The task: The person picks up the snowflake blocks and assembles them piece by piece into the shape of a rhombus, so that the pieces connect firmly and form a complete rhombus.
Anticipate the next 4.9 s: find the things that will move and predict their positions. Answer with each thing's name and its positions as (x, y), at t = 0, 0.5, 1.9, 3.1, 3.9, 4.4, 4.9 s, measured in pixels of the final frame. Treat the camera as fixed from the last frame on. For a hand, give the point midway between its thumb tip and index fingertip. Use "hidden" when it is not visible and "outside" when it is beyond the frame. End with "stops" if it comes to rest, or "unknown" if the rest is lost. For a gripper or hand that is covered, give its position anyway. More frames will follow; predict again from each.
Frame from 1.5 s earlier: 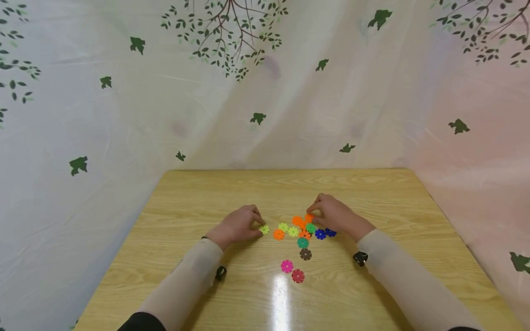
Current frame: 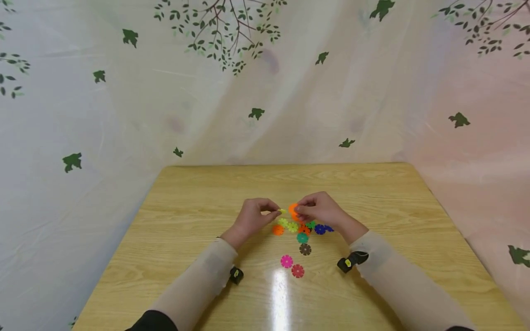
yellow snowflake block: (281, 211) (283, 212) (279, 211) (281, 213) (283, 215) (285, 222) (278, 228)
orange snowflake block: (294, 210) (292, 212) (288, 212) (288, 214) (290, 215) (291, 217) (286, 226)
green snowflake block: (311, 224) (311, 224) (309, 222) (301, 214) (298, 216) (298, 216) (293, 220)
left hand: (281, 212) (283, 212) (280, 213) (281, 213) (283, 215) (284, 217) (289, 219)
right hand: (296, 209) (294, 211) (310, 220) (304, 215) (299, 216) (298, 216) (295, 219)

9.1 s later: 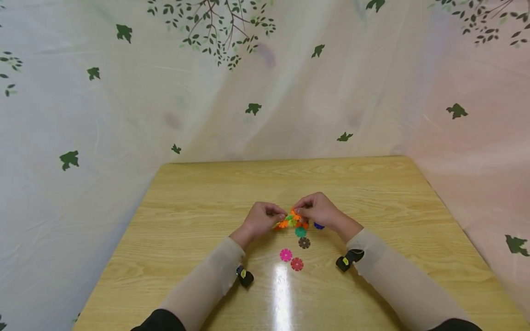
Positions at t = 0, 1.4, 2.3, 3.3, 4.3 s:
orange snowflake block: (303, 225) (303, 225) (303, 225) (302, 221) (296, 212)
right hand: (296, 210) (297, 212) (301, 210) (304, 219) (297, 215)

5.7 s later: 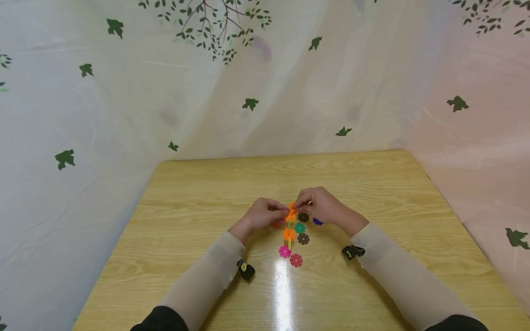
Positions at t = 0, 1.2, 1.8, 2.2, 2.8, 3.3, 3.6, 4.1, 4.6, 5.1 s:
yellow snowflake block: (290, 244) (287, 240) (287, 250) (291, 252) (289, 249) (281, 250) (280, 251) (277, 257) (274, 253) (272, 252)
orange snowflake block: (289, 234) (286, 231) (285, 241) (288, 243) (287, 239) (281, 241) (280, 241) (278, 246) (276, 241) (275, 242)
green snowflake block: (290, 225) (286, 222) (286, 232) (287, 233) (286, 231) (282, 231) (281, 232) (281, 236) (278, 232) (278, 232)
orange snowflake block: (290, 217) (285, 214) (284, 222) (287, 226) (286, 222) (283, 223) stops
orange snowflake block: (293, 211) (289, 209) (289, 217) (290, 219) (291, 216) (288, 217) stops
orange snowflake block: (293, 205) (293, 205) (293, 214) (300, 213) (297, 211) (295, 214) stops
left hand: (289, 212) (283, 210) (282, 218) stops

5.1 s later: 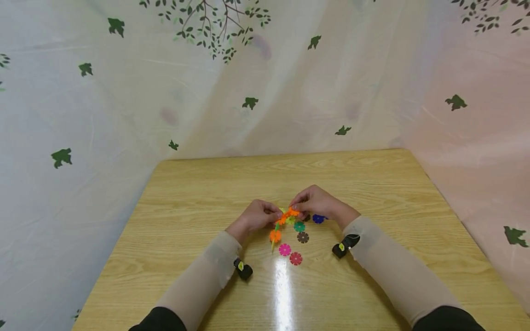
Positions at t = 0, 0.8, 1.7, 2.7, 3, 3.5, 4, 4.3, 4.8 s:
yellow snowflake block: (272, 246) (279, 251) (271, 256) (270, 258) (269, 258) (268, 256) (271, 259) (275, 261) (277, 263)
orange snowflake block: (275, 236) (280, 241) (272, 246) (271, 248) (270, 248) (269, 246) (271, 249) (274, 251) (276, 252)
green snowflake block: (277, 227) (281, 232) (272, 237) (272, 238) (271, 239) (269, 237) (273, 240) stops
orange snowflake block: (281, 221) (282, 224) (273, 227) (273, 229) (272, 229) (271, 227) (274, 230) stops
orange snowflake block: (287, 215) (287, 219) (278, 221) (278, 224) stops
orange snowflake block: (294, 212) (293, 216) (284, 218) (284, 220) stops
right hand: (292, 208) (293, 209) (291, 211) (295, 211) (294, 212) (290, 211) (290, 211) (293, 210) (305, 218)

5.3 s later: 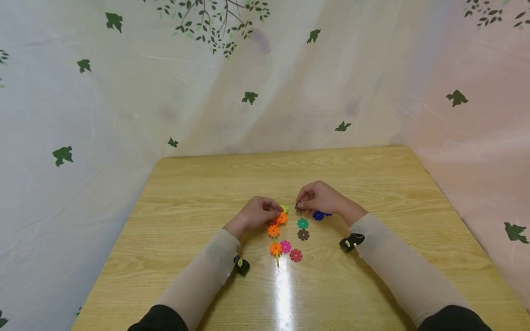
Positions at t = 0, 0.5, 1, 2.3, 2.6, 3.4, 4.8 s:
yellow snowflake block: (277, 260) (275, 258) (274, 256) (274, 257) (273, 257) (276, 256) (270, 250)
left hand: (282, 213) (282, 212) (283, 210) (284, 211) (282, 211) (280, 209) (279, 225)

